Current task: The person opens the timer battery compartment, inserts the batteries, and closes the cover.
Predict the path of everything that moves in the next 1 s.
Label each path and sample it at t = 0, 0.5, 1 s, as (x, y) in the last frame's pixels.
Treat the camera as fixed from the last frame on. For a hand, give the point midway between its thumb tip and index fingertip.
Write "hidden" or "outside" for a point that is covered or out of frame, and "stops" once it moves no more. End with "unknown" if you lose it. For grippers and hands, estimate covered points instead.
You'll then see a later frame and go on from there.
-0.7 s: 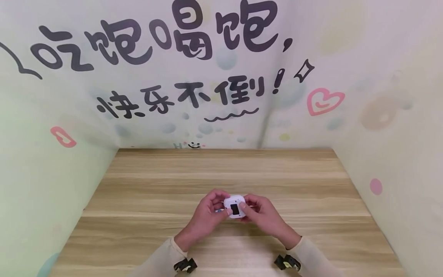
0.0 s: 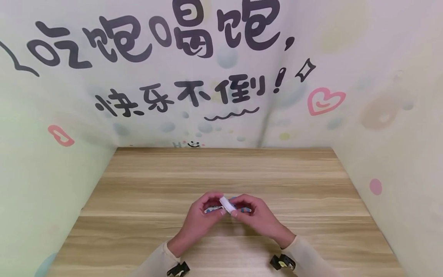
white digital timer with blue buttons: (228, 205) (209, 203) (192, 203)
left hand: (224, 203) (206, 201) (188, 203)
right hand: (230, 207) (209, 207) (193, 204)

